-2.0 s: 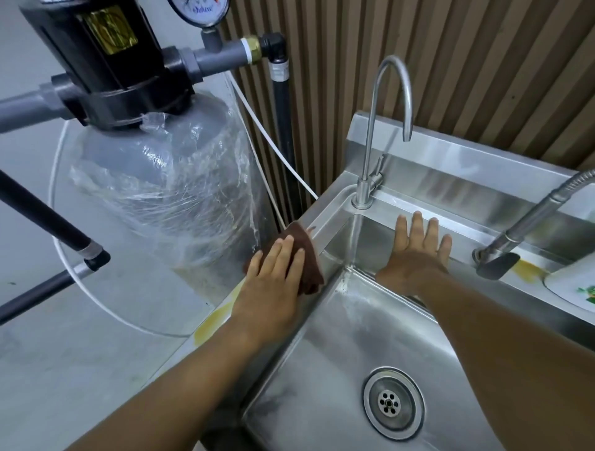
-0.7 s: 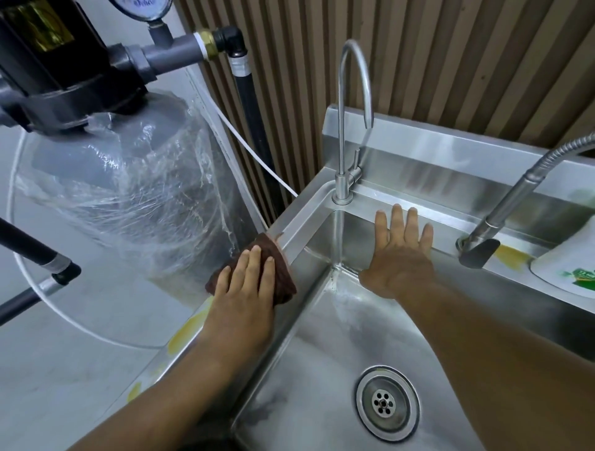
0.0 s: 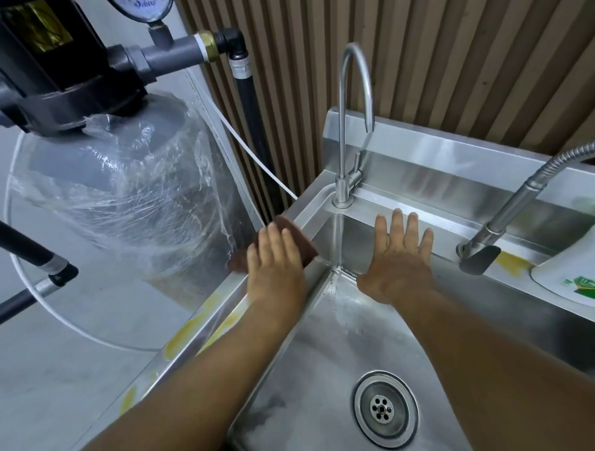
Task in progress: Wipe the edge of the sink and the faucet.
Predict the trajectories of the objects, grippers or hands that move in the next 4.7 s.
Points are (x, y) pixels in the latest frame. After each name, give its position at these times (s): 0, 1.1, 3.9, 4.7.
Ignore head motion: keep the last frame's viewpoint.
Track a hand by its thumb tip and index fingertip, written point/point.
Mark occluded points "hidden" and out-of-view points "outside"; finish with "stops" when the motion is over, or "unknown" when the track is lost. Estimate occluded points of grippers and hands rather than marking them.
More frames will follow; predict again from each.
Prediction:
brown cloth: (284, 242) (294, 228) (229, 342) (257, 289)
left hand: (289, 263)/(278, 224) (314, 259)/(304, 222) (209, 404)/(240, 355) (246, 296)/(248, 254)
right hand: (364, 271)/(383, 213) (359, 272)/(383, 213) (339, 260)/(361, 228) (249, 292)/(273, 279)

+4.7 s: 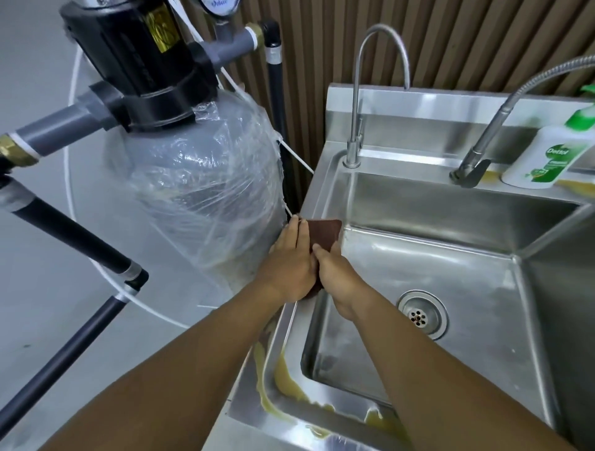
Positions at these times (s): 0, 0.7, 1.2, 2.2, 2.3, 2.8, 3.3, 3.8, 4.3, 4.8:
brown cloth: (318, 244) (317, 254) (306, 311) (284, 366) (282, 375) (280, 356) (307, 403) (310, 398) (300, 384) (314, 295)
left hand: (314, 250)/(300, 218) (312, 260)/(314, 225) (301, 321)/(303, 276) (280, 391)/(270, 335) (277, 411)/(260, 351) (275, 404)/(262, 339) outside/(299, 378) (324, 425)/(300, 354) (313, 428)/(304, 342) (322, 305)/(322, 254)
right hand: (316, 245)/(324, 235) (318, 239)/(305, 255) (306, 293)/(300, 307) (282, 353)/(292, 373) (279, 367)/(296, 371) (275, 365)/(297, 319) (312, 398)/(329, 405) (313, 384)/(321, 415) (302, 385)/(306, 397) (318, 283)/(299, 288)

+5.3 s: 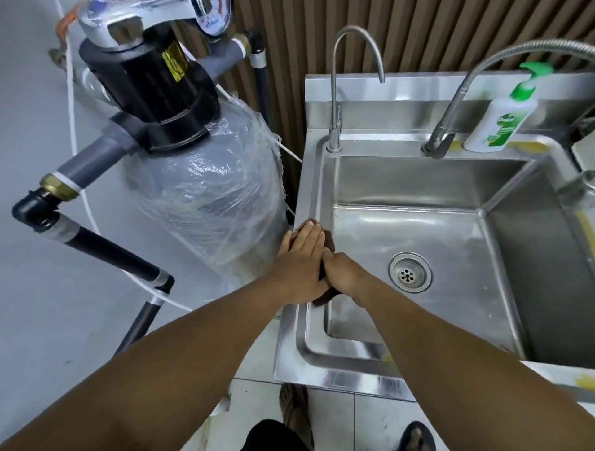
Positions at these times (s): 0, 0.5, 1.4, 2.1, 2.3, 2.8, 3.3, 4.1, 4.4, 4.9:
brown cloth: (324, 264) (321, 337) (421, 355) (419, 357) (463, 362) (448, 358) (346, 381) (389, 395) (390, 372) (370, 358)
left hand: (329, 274)/(321, 230) (341, 371)/(315, 317) (412, 415)/(403, 351) (391, 398)/(393, 345) (435, 396)/(447, 345) (416, 393)/(424, 338) (366, 388)/(347, 326) (408, 390)/(387, 356) (415, 405)/(382, 341) (383, 391)/(361, 335)
right hand: (325, 250)/(315, 268) (333, 349)/(339, 356) (417, 410)/(413, 370) (401, 397)/(409, 351) (446, 406)/(455, 359) (416, 397)/(431, 348) (350, 353)/(360, 348) (403, 352)/(412, 365) (386, 367)/(404, 366) (365, 357)/(382, 356)

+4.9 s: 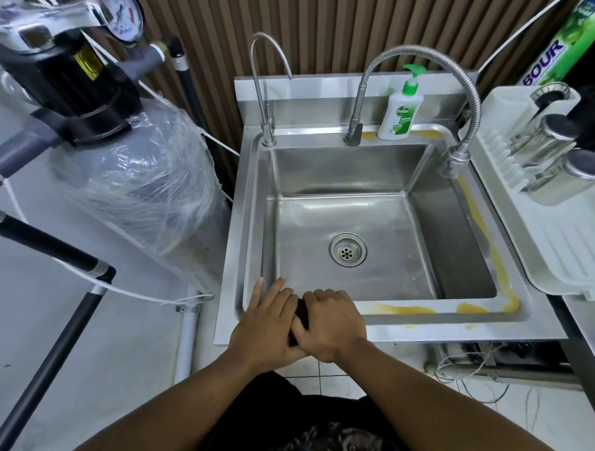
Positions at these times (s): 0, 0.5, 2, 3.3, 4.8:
brown cloth: (300, 316) (350, 321) (298, 324) (330, 319) (443, 317)
left hand: (311, 341)/(294, 300) (293, 301)/(291, 274) (264, 275)/(256, 250) (268, 276)/(259, 254) (364, 283)/(349, 260)
right hand: (293, 313)/(311, 313) (357, 318)/(365, 293) (288, 296)/(300, 305) (327, 314)/(343, 299) (424, 316)/(444, 300)

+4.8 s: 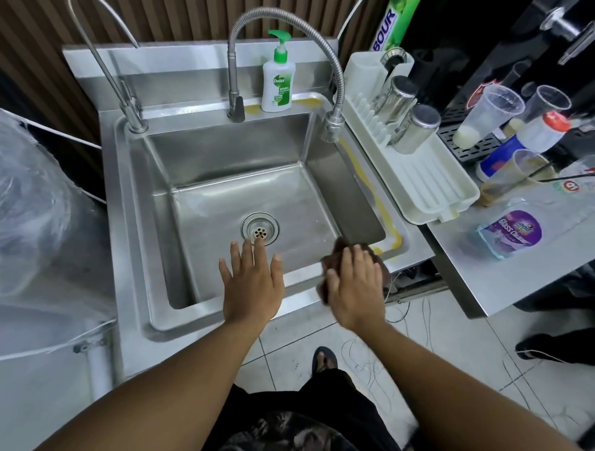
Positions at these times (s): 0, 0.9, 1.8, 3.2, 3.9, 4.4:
brown cloth: (349, 267) (326, 272) (388, 236) (367, 259) (374, 260) (363, 269)
left hand: (275, 257)/(258, 239) (280, 262)/(265, 244) (333, 252)/(320, 264) (336, 252)/(317, 250) (326, 251)/(315, 245) (324, 248)/(312, 240)
right hand: (333, 271)/(348, 252) (323, 281)/(331, 263) (389, 254)/(392, 239) (360, 263)/(364, 251) (366, 260)/(366, 249) (333, 282)/(326, 260)

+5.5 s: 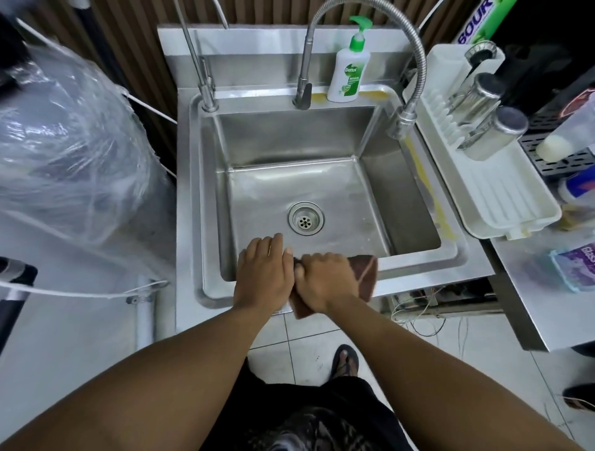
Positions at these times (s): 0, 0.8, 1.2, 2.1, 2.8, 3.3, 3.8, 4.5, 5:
brown cloth: (346, 279) (342, 278) (445, 268) (457, 249) (439, 232) (425, 194) (417, 175) (423, 170) (427, 174)
flexible metal hose faucet: (383, 6) (383, 6) (383, 6) (383, 6) (363, 15) (318, 32) (303, 27) stops
left hand: (285, 249)/(277, 242) (289, 248)/(277, 242) (294, 248)/(277, 237) (388, 175)/(359, 160) (396, 137)/(383, 130) (322, 144)/(305, 165) (311, 100)/(332, 117) (302, 88)/(313, 104) (328, 71)/(297, 64)
right hand: (301, 263)/(309, 274) (295, 276)/(297, 271) (431, 267)/(426, 246) (448, 262)/(443, 245) (432, 244)/(442, 227) (411, 209)/(425, 185) (401, 186)/(416, 162) (408, 193)/(415, 172) (421, 202)/(417, 182)

